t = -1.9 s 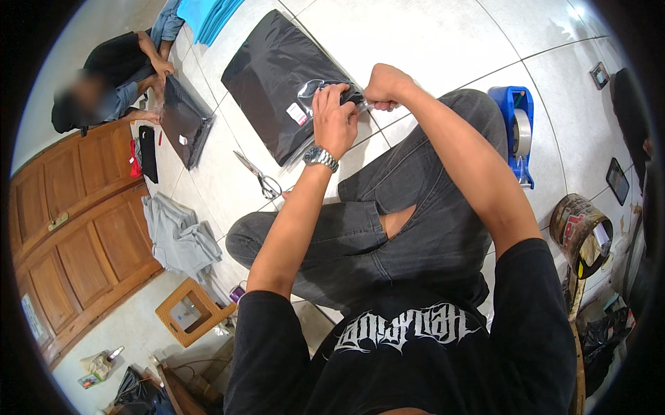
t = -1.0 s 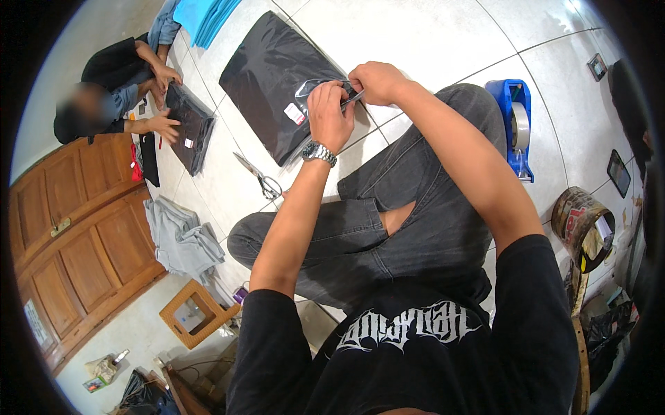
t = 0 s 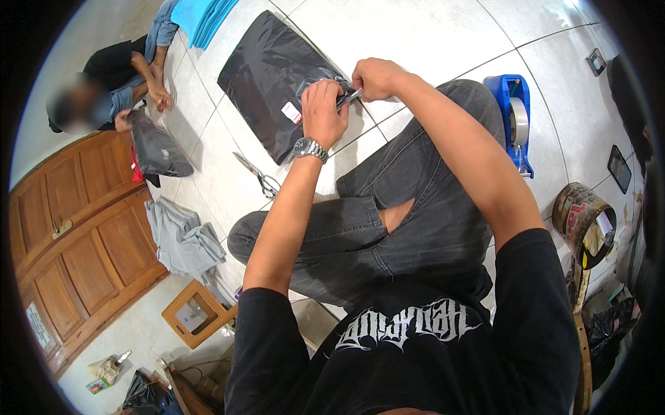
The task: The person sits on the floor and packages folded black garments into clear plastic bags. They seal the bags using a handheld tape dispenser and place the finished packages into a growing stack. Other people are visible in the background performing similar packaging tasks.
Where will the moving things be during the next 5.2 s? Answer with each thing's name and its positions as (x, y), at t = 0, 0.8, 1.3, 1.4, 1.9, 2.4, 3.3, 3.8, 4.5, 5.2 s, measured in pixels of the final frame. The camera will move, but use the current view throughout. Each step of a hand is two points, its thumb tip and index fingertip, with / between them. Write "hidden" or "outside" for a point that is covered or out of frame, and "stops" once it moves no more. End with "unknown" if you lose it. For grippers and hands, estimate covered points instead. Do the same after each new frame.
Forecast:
left hand: (346, 104)/(341, 93) (347, 105)/(355, 92) (345, 103)/(352, 89) (342, 106)/(350, 91) (345, 104)/(350, 91) (349, 104)/(358, 89) (347, 108)/(361, 86) (360, 99)/(361, 89) (359, 98)/(333, 64) (335, 130)/(293, 111)
right hand: (368, 91)/(364, 90) (363, 92)/(360, 92) (448, 97)/(447, 87) (508, 132)/(515, 119) (523, 159)/(518, 161) (526, 174)/(528, 178) (367, 96)/(365, 88) (371, 89)/(368, 86) (356, 76)/(337, 56) (364, 65)/(373, 30)

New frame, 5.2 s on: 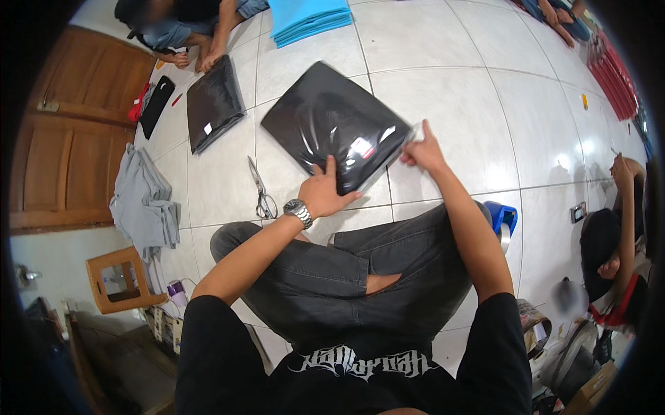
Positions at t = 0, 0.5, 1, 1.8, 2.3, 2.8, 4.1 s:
folded black garments in clear plastic bag: (336, 124) (329, 144) stops
left hand: (351, 191)/(323, 155) (342, 154)/(318, 128) (371, 138)/(364, 102) (385, 137)/(389, 133) (388, 141)/(387, 131) (385, 139)/(386, 126) (386, 145)/(394, 129)
right hand: (400, 150)/(419, 124) (394, 149)/(397, 126) (401, 145)/(402, 144) (376, 172)/(396, 143) (409, 183)/(411, 167) (482, 268)/(482, 266) (403, 132)/(400, 142)

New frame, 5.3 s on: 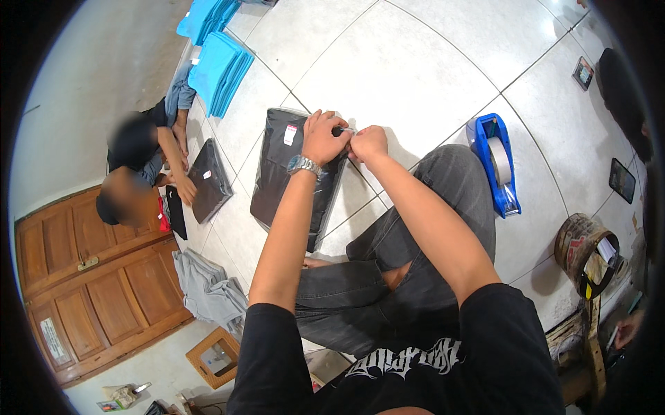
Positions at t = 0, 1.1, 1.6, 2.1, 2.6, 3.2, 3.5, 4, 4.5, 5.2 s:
folded black garments in clear plastic bag: (294, 176) (308, 147) (312, 140) (310, 141) (303, 152) (299, 156) (301, 153) stops
left hand: (346, 135)/(344, 126) (336, 197)/(302, 175) (350, 196)/(312, 166) (342, 197)/(314, 159) (331, 197)/(298, 165) (357, 188)/(325, 153) (359, 183)/(327, 149) (362, 180)/(327, 147) (362, 181)/(328, 147) (365, 178)/(335, 146)
right hand: (353, 140)/(355, 139) (502, 155)/(512, 134) (524, 174)/(523, 174) (527, 185)/(528, 188) (535, 193)/(536, 198) (379, 179)/(370, 151) (384, 170)/(373, 149) (383, 180)/(388, 174) (385, 174)/(393, 166) (389, 170)/(394, 164)

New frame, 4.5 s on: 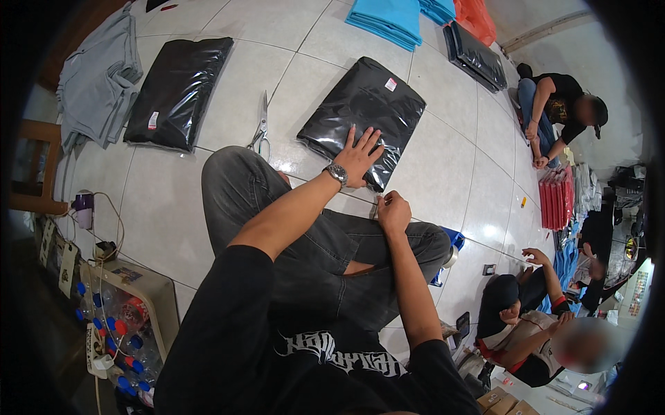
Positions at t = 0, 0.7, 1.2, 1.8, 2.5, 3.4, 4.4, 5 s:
folded black garments in clear plastic bag: (364, 121) (364, 121) (365, 120) (367, 120) (372, 126) (352, 127) stops
left hand: (363, 184)/(383, 147) (366, 184)/(387, 153) (366, 187)/(386, 153) (359, 156)/(360, 118) (369, 162)/(358, 146) (379, 170)/(392, 155) (390, 167)/(398, 159) (392, 167)/(396, 160)
right hand: (380, 198)/(387, 200) (381, 199)/(384, 199) (387, 193)/(388, 190) (377, 196)/(381, 183) (386, 172)/(406, 167) (386, 175)/(387, 172) (393, 171)/(393, 169) (397, 170)/(394, 166)

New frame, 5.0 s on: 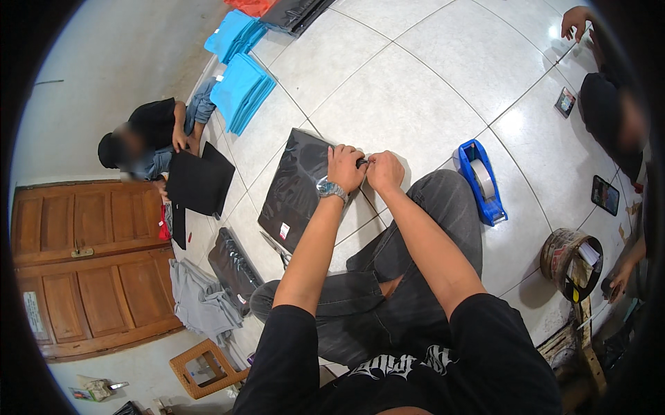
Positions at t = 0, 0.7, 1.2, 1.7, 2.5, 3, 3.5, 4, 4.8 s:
left hand: (365, 166)/(363, 156) (362, 163)/(366, 159) (367, 161)/(363, 158) (364, 165)/(363, 156) (361, 167)/(361, 157) (362, 166)/(361, 157) (361, 171)/(361, 160) (358, 179)/(355, 156) (354, 179)/(354, 169)
right hand: (371, 162)/(369, 161) (367, 174)/(373, 161) (356, 194)/(360, 181) (495, 205)/(503, 188) (504, 234)/(503, 237) (508, 221)/(508, 224) (401, 164)/(397, 168) (363, 161)/(364, 170) (365, 178)/(365, 185)

